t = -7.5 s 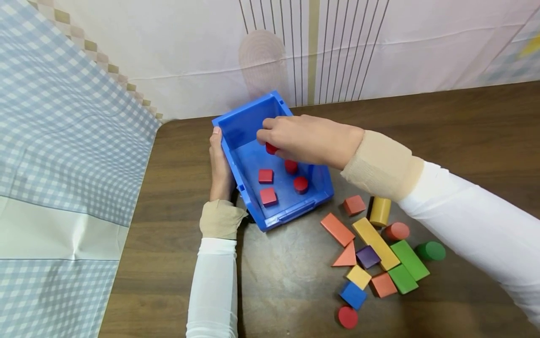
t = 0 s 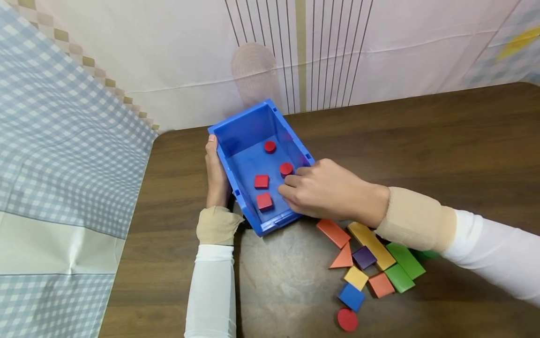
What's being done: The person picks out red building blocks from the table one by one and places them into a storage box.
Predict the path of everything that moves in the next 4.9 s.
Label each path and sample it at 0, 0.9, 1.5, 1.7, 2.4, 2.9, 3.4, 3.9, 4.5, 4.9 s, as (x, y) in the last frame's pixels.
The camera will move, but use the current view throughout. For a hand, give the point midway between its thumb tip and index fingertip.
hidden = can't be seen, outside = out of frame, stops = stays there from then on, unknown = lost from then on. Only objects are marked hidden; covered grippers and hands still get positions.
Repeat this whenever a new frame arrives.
right hand: (294, 195) (299, 210) (312, 230) (316, 234) (330, 286) (339, 298) (334, 310) (336, 318) (330, 315) (327, 314)

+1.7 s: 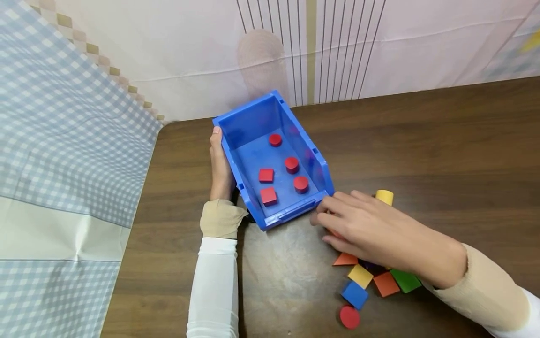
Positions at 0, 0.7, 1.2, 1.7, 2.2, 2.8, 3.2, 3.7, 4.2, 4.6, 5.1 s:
red cylinder block: (350, 317) (350, 317) (350, 317) (347, 324) hidden hidden hidden hidden (324, 284) (321, 268) (318, 250)
right hand: (321, 233) (335, 287) (343, 299) (337, 310) (339, 318) (333, 315) (330, 314) (333, 298) (333, 279) (326, 269) (321, 251)

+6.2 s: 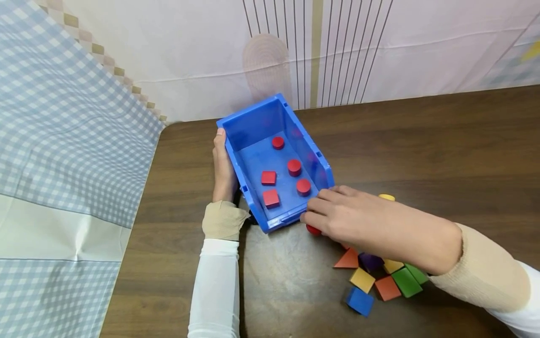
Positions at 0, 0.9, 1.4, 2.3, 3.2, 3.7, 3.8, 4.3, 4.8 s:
red cylinder block: (314, 228) (306, 204) (300, 195) (298, 179) (294, 171) (289, 167) (288, 166) (282, 159) (276, 154)
right hand: (314, 227) (312, 202) (305, 190) (303, 180) (299, 174) (291, 170) (289, 168) (286, 163) (278, 156)

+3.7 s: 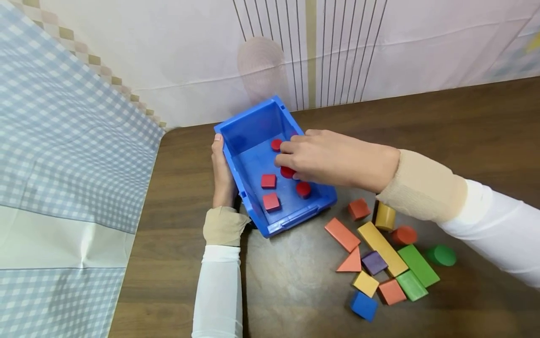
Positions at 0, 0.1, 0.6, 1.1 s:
red cylinder block: (288, 171) (287, 170) (280, 163) (274, 158)
right hand: (290, 174) (287, 172) (284, 166) (276, 160)

